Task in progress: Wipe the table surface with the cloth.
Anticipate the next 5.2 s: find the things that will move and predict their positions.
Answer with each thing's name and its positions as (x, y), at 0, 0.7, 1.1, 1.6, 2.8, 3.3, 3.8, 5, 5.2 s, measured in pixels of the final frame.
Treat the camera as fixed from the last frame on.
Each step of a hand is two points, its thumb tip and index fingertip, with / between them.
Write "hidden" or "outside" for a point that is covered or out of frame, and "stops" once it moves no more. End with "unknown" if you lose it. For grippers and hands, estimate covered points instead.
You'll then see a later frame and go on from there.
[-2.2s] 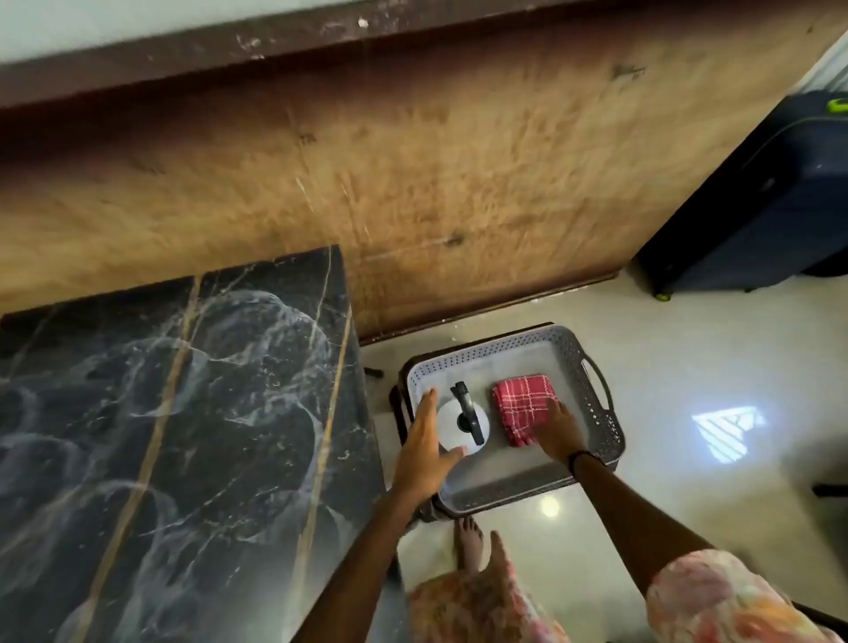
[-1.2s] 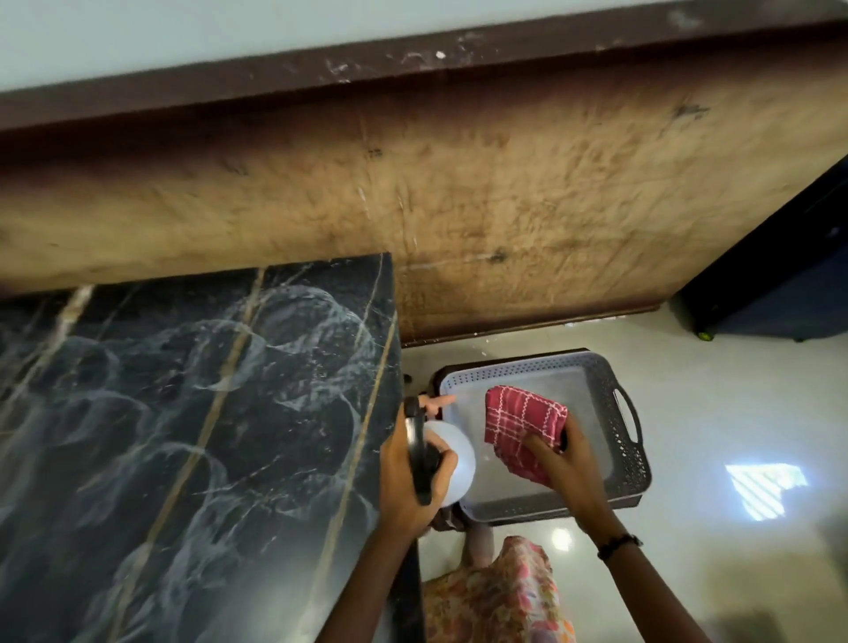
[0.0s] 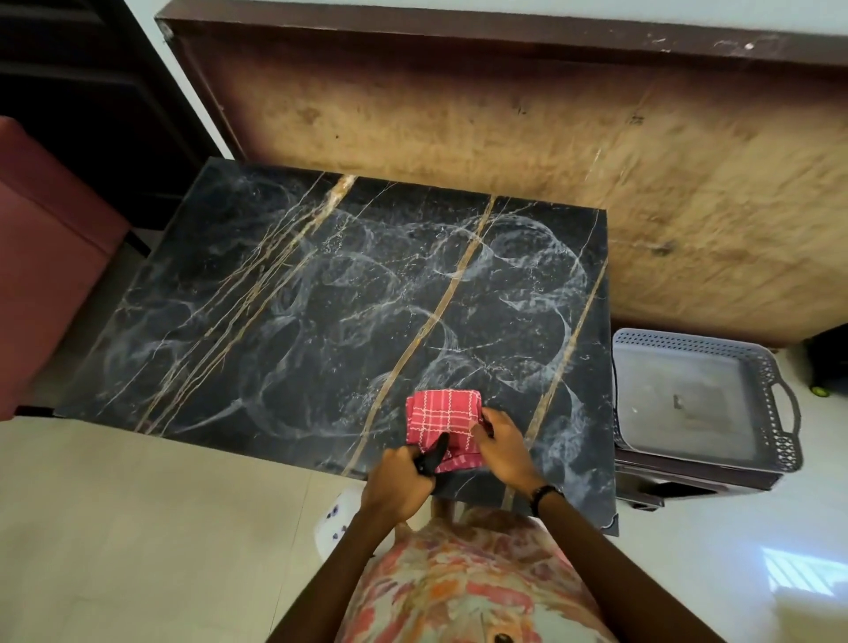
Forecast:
white spray bottle with black trigger: (364, 506) (363, 514) (368, 518) (375, 502) (225, 461) (4, 465) outside outside outside
red checked cloth: (444, 427) (448, 429) (449, 426) (449, 427) (324, 385) (146, 386) (101, 378) (104, 365) (119, 396)
left hand: (432, 474)/(433, 467) (418, 471)/(417, 473) (439, 492)/(436, 484) (446, 464)/(438, 465) (242, 419)/(244, 408) (28, 423)/(29, 415) outside outside outside/(4, 413)
right hand: (475, 422)/(474, 410) (481, 418)/(479, 413) (482, 419)/(479, 418) (485, 421)/(481, 418) (316, 382)/(320, 370) (141, 426)/(145, 398) (81, 423)/(83, 392) (96, 408)/(88, 379) (124, 437)/(108, 414)

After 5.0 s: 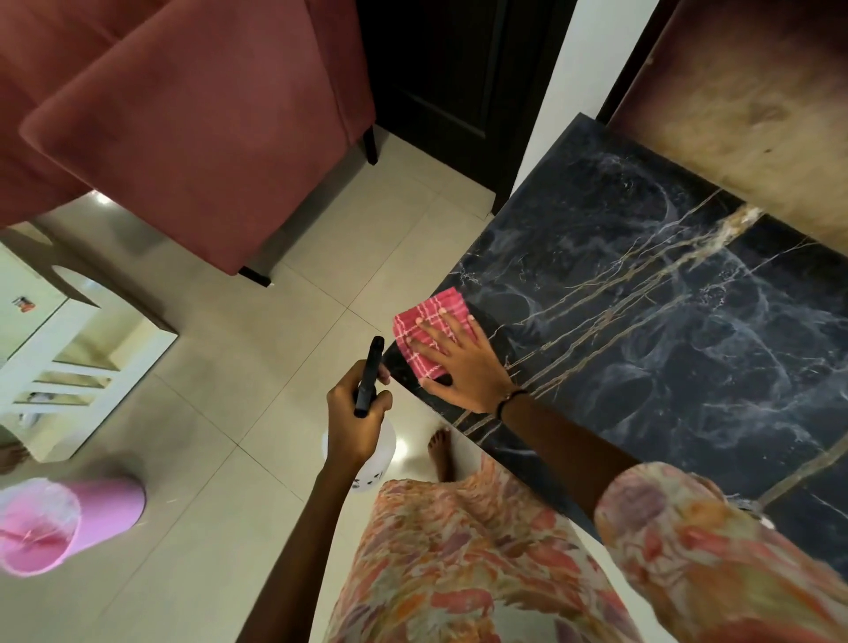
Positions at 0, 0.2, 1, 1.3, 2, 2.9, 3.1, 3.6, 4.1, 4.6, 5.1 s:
white spray bottle with black trigger: (364, 431) (373, 430) (435, 377) (434, 345) (431, 283) (469, 233) (477, 226) (493, 203) (503, 194) (505, 193) (515, 197)
red checked cloth: (433, 333) (443, 377) (527, 344) (481, 277) (494, 253) (573, 246) (572, 185) (604, 166) (615, 167) (597, 163) (590, 160)
left hand: (385, 401)/(388, 388) (397, 399)/(397, 386) (459, 351)/(464, 335) (459, 320)/(461, 307) (467, 267)/(469, 262) (505, 218)/(515, 213) (513, 211)/(522, 206) (532, 183)/(536, 183) (543, 172)/(546, 176) (542, 174)/(546, 176) (555, 179)/(557, 180)
right hand: (423, 381)/(416, 342) (447, 430)/(430, 392) (523, 390)/(509, 353) (461, 322)/(458, 284) (466, 289)/(471, 263) (549, 275)/(555, 244) (539, 209)/(553, 186) (574, 192)/(585, 167) (591, 195)/(599, 168) (573, 191)/(580, 167) (565, 190)/(573, 164)

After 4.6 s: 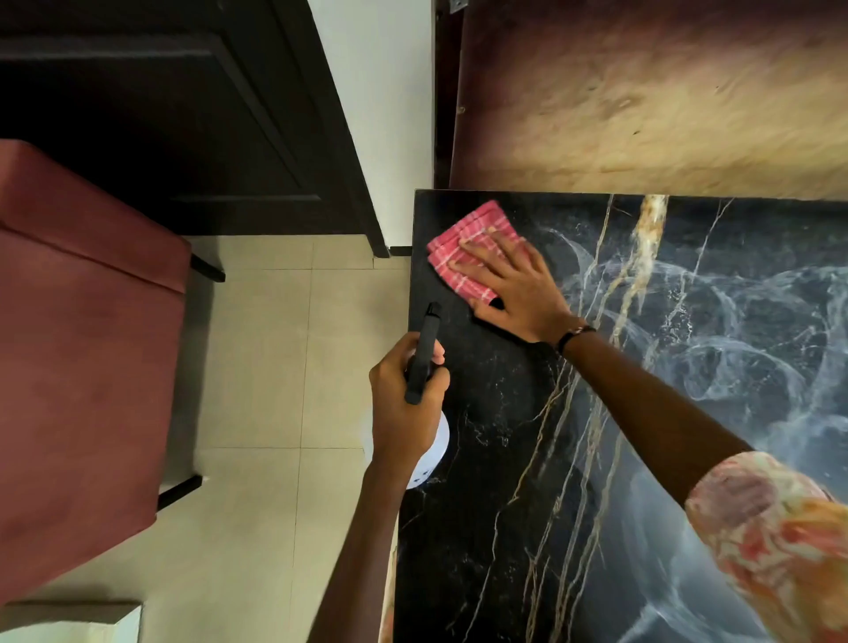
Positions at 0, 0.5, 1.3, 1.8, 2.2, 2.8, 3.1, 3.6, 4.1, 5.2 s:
white spray bottle with black trigger: (413, 423) (430, 426) (439, 445) (482, 443) (516, 453) (552, 467) (572, 495) (567, 527) (579, 549) (565, 604)
red checked cloth: (476, 252) (465, 251) (443, 203) (608, 249) (579, 241) (620, 263) (691, 245) (682, 314) (606, 385) (582, 423)
left hand: (441, 369)/(444, 359) (461, 371)/(462, 361) (463, 383)/(464, 371) (510, 384)/(512, 374) (542, 392)/(543, 381) (564, 403)/(585, 393) (595, 430)/(596, 418) (581, 458)/(594, 451) (605, 485)/(605, 477) (580, 534)/(592, 527)
right hand: (470, 301)/(458, 260) (461, 302)/(449, 261) (428, 243)/(425, 205) (585, 294)/(588, 250) (558, 284)/(555, 245) (607, 311)/(596, 271) (654, 280)/(662, 239) (674, 364)/(661, 319) (608, 442)/(588, 396) (576, 481)/(558, 434)

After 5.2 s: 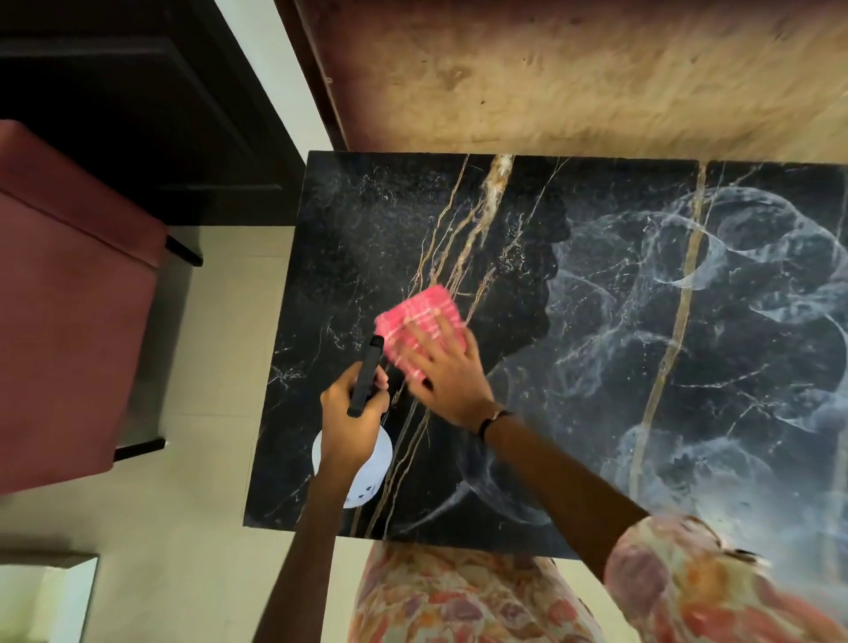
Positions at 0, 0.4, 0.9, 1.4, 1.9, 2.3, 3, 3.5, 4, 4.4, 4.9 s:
white spray bottle with black trigger: (356, 443) (366, 477) (369, 514) (333, 561) (298, 610) (291, 637) (382, 615) (455, 597) (492, 574) (515, 554) (501, 521)
red checked cloth: (420, 330) (479, 322) (491, 389) (464, 474) (394, 496) (427, 463) (498, 475) (587, 464) (662, 466) (661, 496) (574, 467)
left hand: (381, 395)/(386, 386) (390, 422)/(397, 413) (394, 452)/(401, 445) (367, 491)/(371, 483) (335, 546)/(339, 542) (328, 568)/(333, 566) (425, 552)/(434, 547) (491, 531)/(503, 530) (519, 509)/(535, 506) (542, 493)/(553, 489) (528, 463)/(540, 457)
right hand: (410, 376)/(403, 341) (464, 365)/(458, 327) (495, 441)/(478, 403) (470, 530)/(450, 492) (393, 561)/(380, 517) (404, 511)/(402, 465) (490, 532)/(478, 486) (573, 517)/(562, 468) (654, 520)/(640, 470) (676, 555)/(647, 509) (592, 527)/(561, 489)

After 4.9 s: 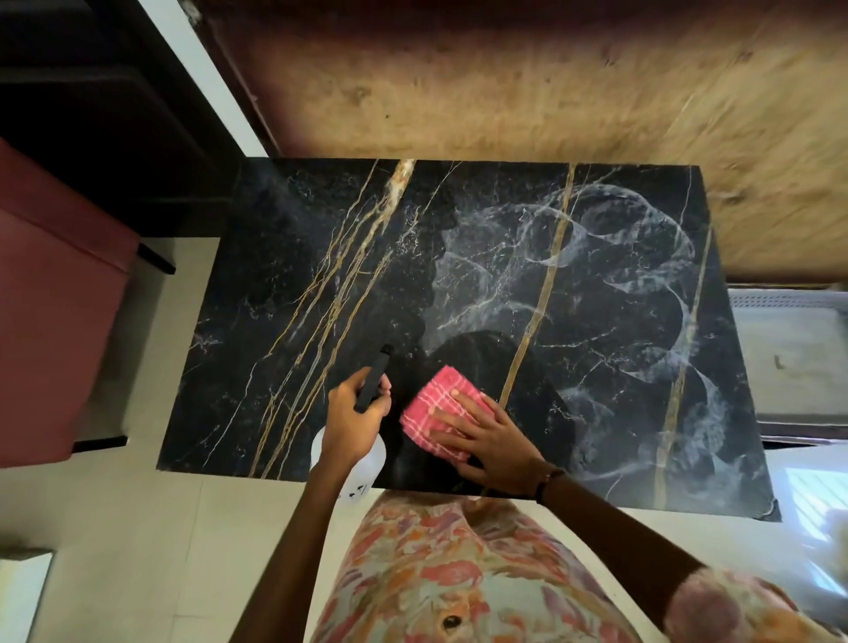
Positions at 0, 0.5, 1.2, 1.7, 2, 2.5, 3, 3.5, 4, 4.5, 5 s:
white spray bottle with black trigger: (355, 441) (351, 402) (356, 351) (365, 313) (370, 297) (380, 264) (381, 247) (380, 244) (375, 244) (434, 252) (476, 274)
red checked cloth: (445, 414) (428, 332) (434, 312) (454, 252) (484, 270) (461, 239) (442, 188) (451, 165) (542, 172) (578, 187) (566, 220)
left hand: (385, 397)/(392, 390) (386, 355)/(391, 354) (386, 319)/(391, 312) (396, 280)/(402, 277) (402, 262)/(407, 261) (409, 229)/(413, 229) (412, 212)/(415, 215) (411, 212)/(414, 210) (397, 222)/(406, 206) (462, 231)/(468, 220) (501, 250)/(509, 238)
right hand: (456, 464)/(434, 433) (422, 375)/(412, 344) (433, 354)/(420, 322) (439, 285)/(437, 261) (483, 306)/(473, 276) (459, 274)/(450, 247) (433, 224)/(431, 200) (427, 185)/(434, 165) (515, 191)/(526, 168) (563, 215)/(562, 194) (560, 251)/(552, 226)

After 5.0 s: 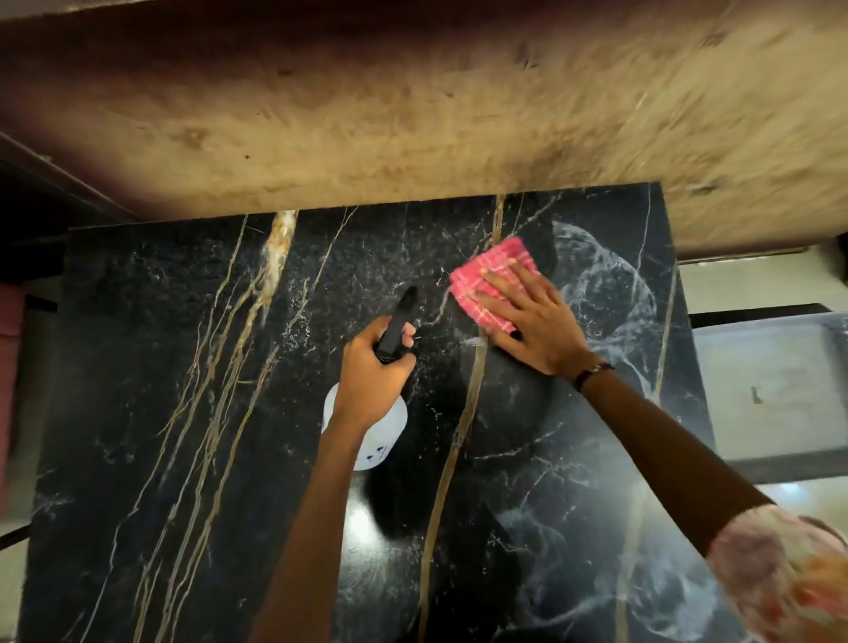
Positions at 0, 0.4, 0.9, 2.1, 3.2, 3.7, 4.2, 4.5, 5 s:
white spray bottle with black trigger: (371, 403) (385, 447) (393, 498) (426, 633) outside outside outside outside (603, 630)
red checked cloth: (494, 284) (450, 297) (486, 307) (508, 405) (536, 542) (621, 608) (677, 624) (665, 522) (650, 416)
left hand: (404, 359)/(412, 343) (425, 396)/(429, 374) (433, 449)/(442, 427) (456, 567)/(468, 548) outside outside outside outside (627, 561)/(645, 540)
right hand: (489, 329)/(479, 290) (442, 344)/(432, 306) (466, 351)/(460, 311) (494, 455)/(479, 413) (527, 593)/(511, 541) outside/(598, 597) outside/(656, 629) (651, 577)/(634, 526) (637, 468)/(619, 423)

